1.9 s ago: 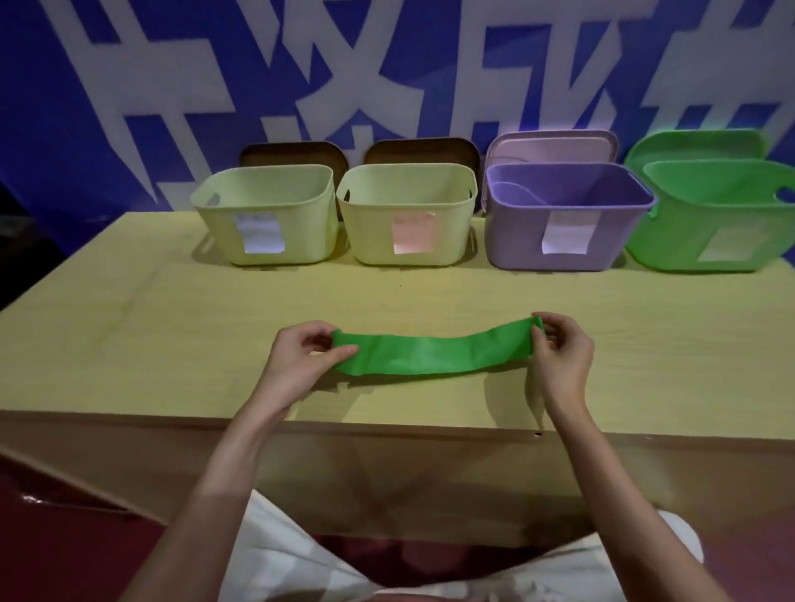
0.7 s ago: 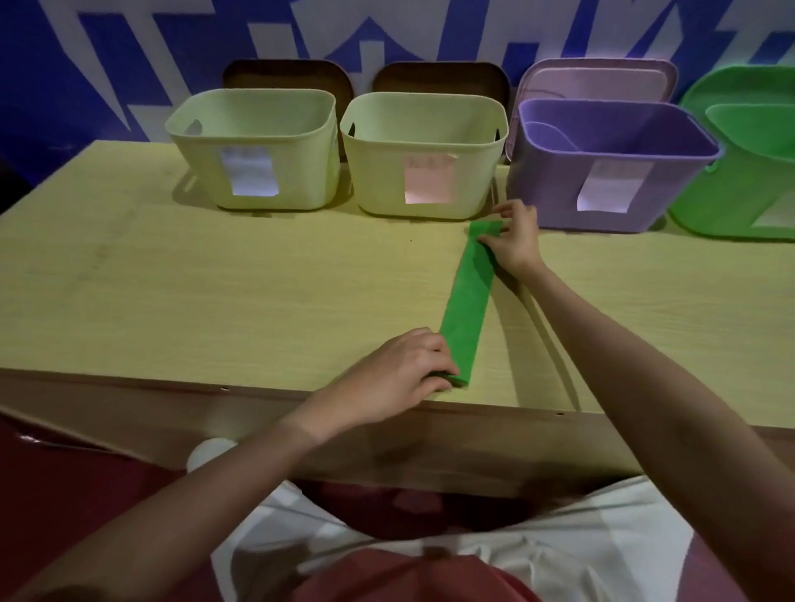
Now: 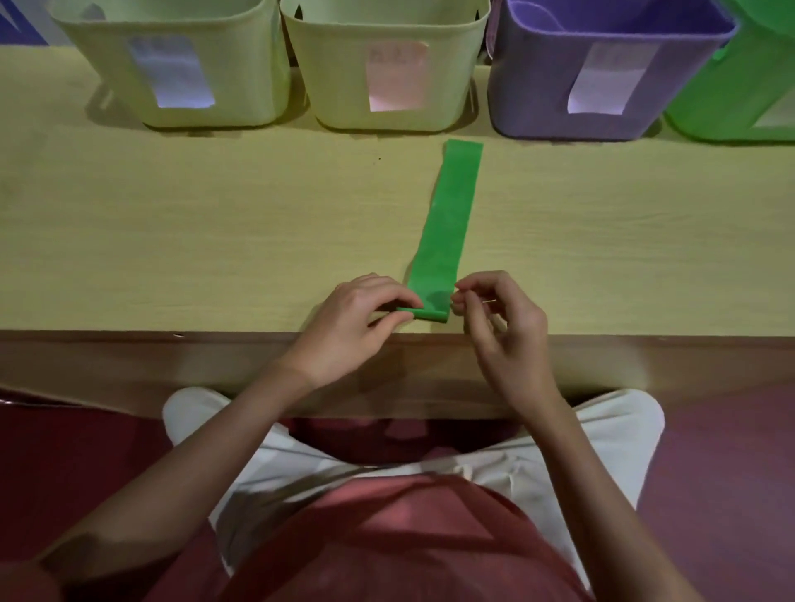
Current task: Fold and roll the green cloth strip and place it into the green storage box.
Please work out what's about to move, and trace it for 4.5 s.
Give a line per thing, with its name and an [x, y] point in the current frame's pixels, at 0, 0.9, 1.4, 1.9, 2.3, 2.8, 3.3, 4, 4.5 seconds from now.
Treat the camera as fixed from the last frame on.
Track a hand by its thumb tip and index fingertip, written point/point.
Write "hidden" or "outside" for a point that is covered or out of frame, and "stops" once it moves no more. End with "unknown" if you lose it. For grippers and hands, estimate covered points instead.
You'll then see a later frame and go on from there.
left hand: [411, 312]/[420, 301] [407, 321]/[406, 313] [401, 352]/[406, 317] [406, 342]/[414, 288] [408, 329]/[422, 274] [411, 316]/[423, 265] [420, 293]/[417, 282] [420, 285]/[426, 287] [423, 269]/[432, 263]
right hand: [468, 295]/[461, 288] [442, 327]/[438, 322] [446, 348]/[439, 321] [432, 342]/[454, 299] [442, 347]/[458, 288] [453, 348]/[438, 296] [435, 333]/[433, 273] [444, 301]/[446, 289] [460, 278]/[456, 271]

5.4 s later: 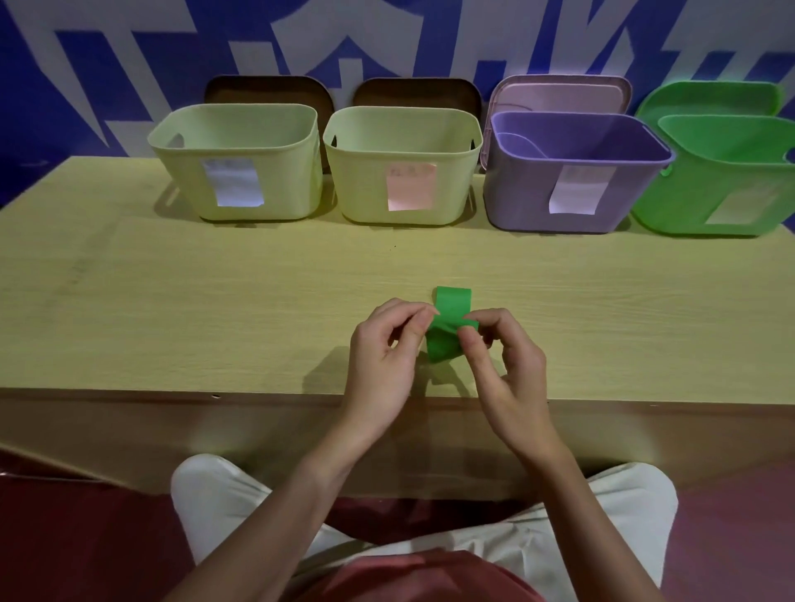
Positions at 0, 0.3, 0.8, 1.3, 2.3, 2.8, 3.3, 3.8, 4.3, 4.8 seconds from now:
green cloth strip: [450, 325] [448, 325] [449, 319] [448, 322] [446, 345] [449, 351] [452, 362] [464, 357] stops
left hand: [426, 310]/[442, 310] [423, 306]/[438, 317] [423, 303]/[436, 318] [426, 297]/[418, 339] [421, 297]/[421, 344] [431, 305]/[433, 344] [430, 284]/[428, 344] [440, 295]/[440, 347] [440, 290]/[443, 337] [432, 293]/[441, 338]
right hand: [463, 330]/[459, 329] [447, 334]/[453, 313] [446, 329]/[459, 325] [457, 318]/[456, 315] [458, 328]/[452, 326] [458, 330]/[458, 331] [458, 323]/[465, 322] [469, 320]/[472, 308] [469, 321]/[478, 338] [463, 323]/[469, 293]

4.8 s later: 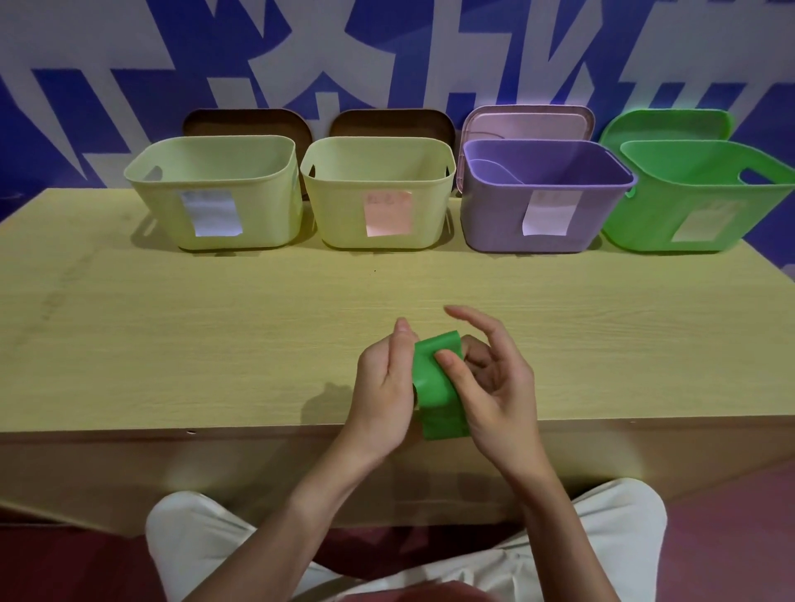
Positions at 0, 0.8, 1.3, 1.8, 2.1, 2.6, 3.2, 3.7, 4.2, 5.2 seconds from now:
green cloth strip: [437, 385] [438, 388] [444, 397] [447, 396] [444, 392] [436, 388] [430, 377] [443, 381] [441, 372] [452, 374]
left hand: [406, 321]/[417, 366] [417, 323]/[433, 372] [419, 323]/[422, 380] [427, 321]/[427, 376] [425, 325]/[415, 383] [414, 319]/[410, 370] [408, 323]/[410, 361] [408, 311]/[411, 370] [416, 305]/[420, 365] [432, 314]/[429, 373]
right hand: [437, 350]/[441, 321] [441, 354]/[437, 329] [449, 356]/[442, 347] [451, 357]/[452, 354] [450, 362]/[444, 350] [444, 356]/[447, 356] [435, 350]/[437, 317] [441, 344]/[450, 346] [447, 345]/[452, 343] [456, 348]/[457, 341]

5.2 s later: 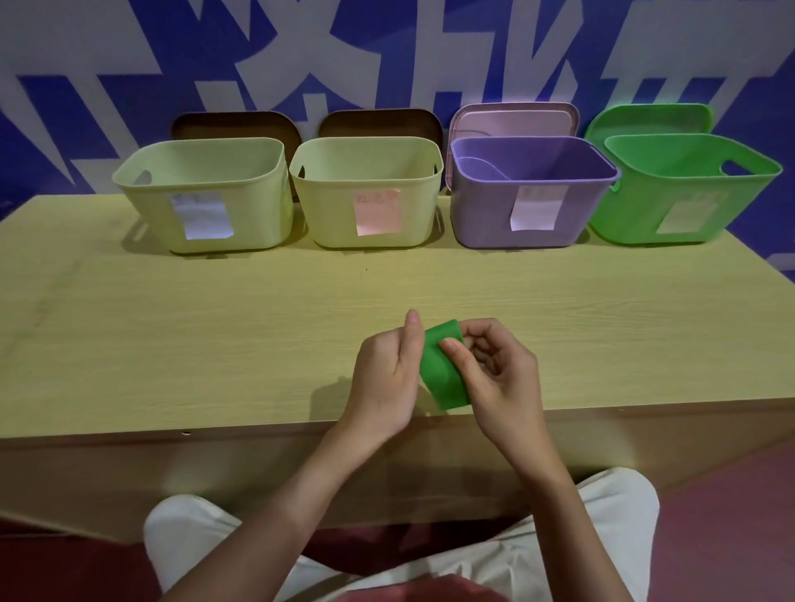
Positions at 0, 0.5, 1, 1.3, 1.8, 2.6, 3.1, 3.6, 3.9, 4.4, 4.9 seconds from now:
green cloth strip: [441, 366] [428, 360] [428, 361] [428, 357] [424, 353] [432, 352] [440, 334] [421, 325] [427, 305] [419, 264] [487, 175]
left hand: [421, 308]/[419, 366] [412, 320]/[406, 348] [405, 302]/[407, 353] [403, 305]/[416, 350] [399, 309]/[403, 363] [415, 317]/[417, 365] [417, 303]/[424, 345] [414, 299]/[407, 330] [407, 279]/[413, 321] [410, 255]/[419, 274] [477, 176]/[485, 194]
right hand: [445, 340]/[446, 333] [439, 342]/[432, 333] [435, 344]/[436, 312] [434, 340]/[428, 309] [428, 345]/[422, 311] [434, 342]/[427, 320] [444, 336]/[449, 298] [433, 323]/[427, 306] [437, 304]/[431, 294] [430, 263]/[424, 254] [504, 172]/[491, 155]

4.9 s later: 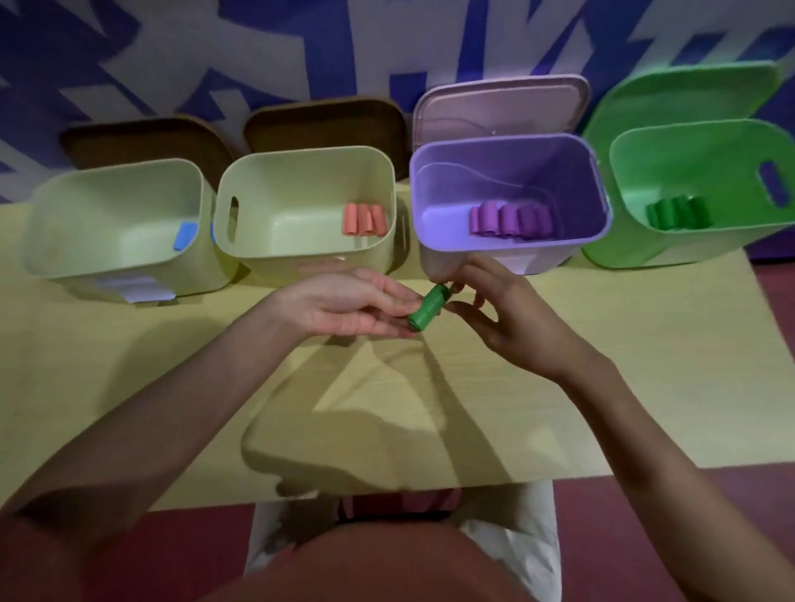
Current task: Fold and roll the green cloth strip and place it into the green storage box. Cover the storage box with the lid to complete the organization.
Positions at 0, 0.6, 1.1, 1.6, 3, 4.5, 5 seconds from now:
green cloth strip: [429, 307] [712, 169] [658, 215] [658, 220] [648, 216] hidden hidden
green box lid: [681, 99] [681, 99] [681, 99] [681, 99] [693, 103] [718, 174] [711, 174]
left hand: [416, 310]/[431, 310] [699, 183]/[693, 181] [662, 208]/[656, 204] [664, 223]/[648, 214] [632, 88]/[616, 91] [667, 180]/[640, 180] [647, 194]/[629, 198]
right hand: [449, 304]/[435, 281] [743, 202]/[767, 184] [744, 200]/outside [745, 200]/outside [789, 66]/[775, 104] outside [786, 193]/outside

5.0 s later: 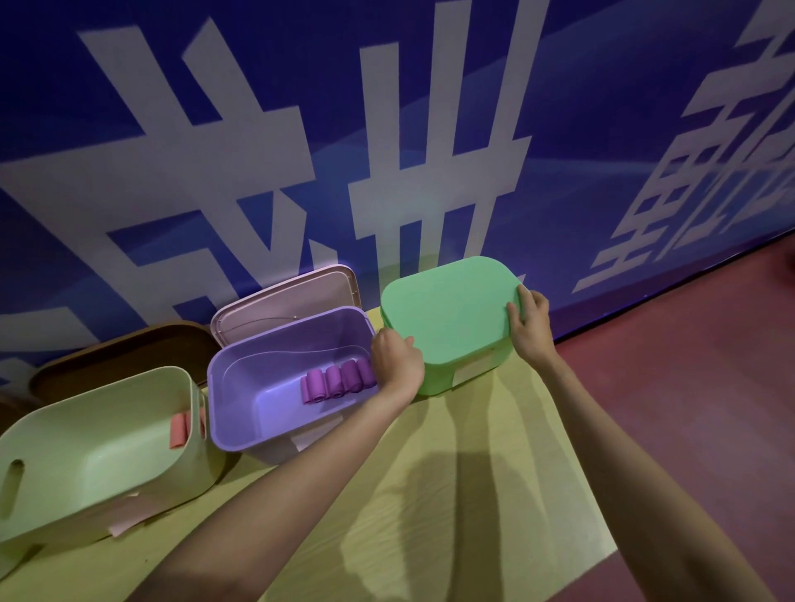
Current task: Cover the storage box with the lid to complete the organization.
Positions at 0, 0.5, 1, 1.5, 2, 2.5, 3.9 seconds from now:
pink box lid: [286, 304] [286, 304] [286, 304] [286, 304] [291, 301] [289, 309] [297, 365]
left hand: [405, 339]/[398, 344] [396, 349]/[395, 342] [433, 357]/[399, 315] [429, 355]/[400, 315] [224, 305]/[210, 297] [212, 310]/[222, 335] [217, 417]/[215, 423]
right hand: [509, 305]/[516, 288] [503, 306]/[518, 289] [496, 298]/[508, 278] [455, 285]/[469, 264] [340, 267]/[359, 258] [345, 271]/[350, 297] [383, 368]/[385, 347]

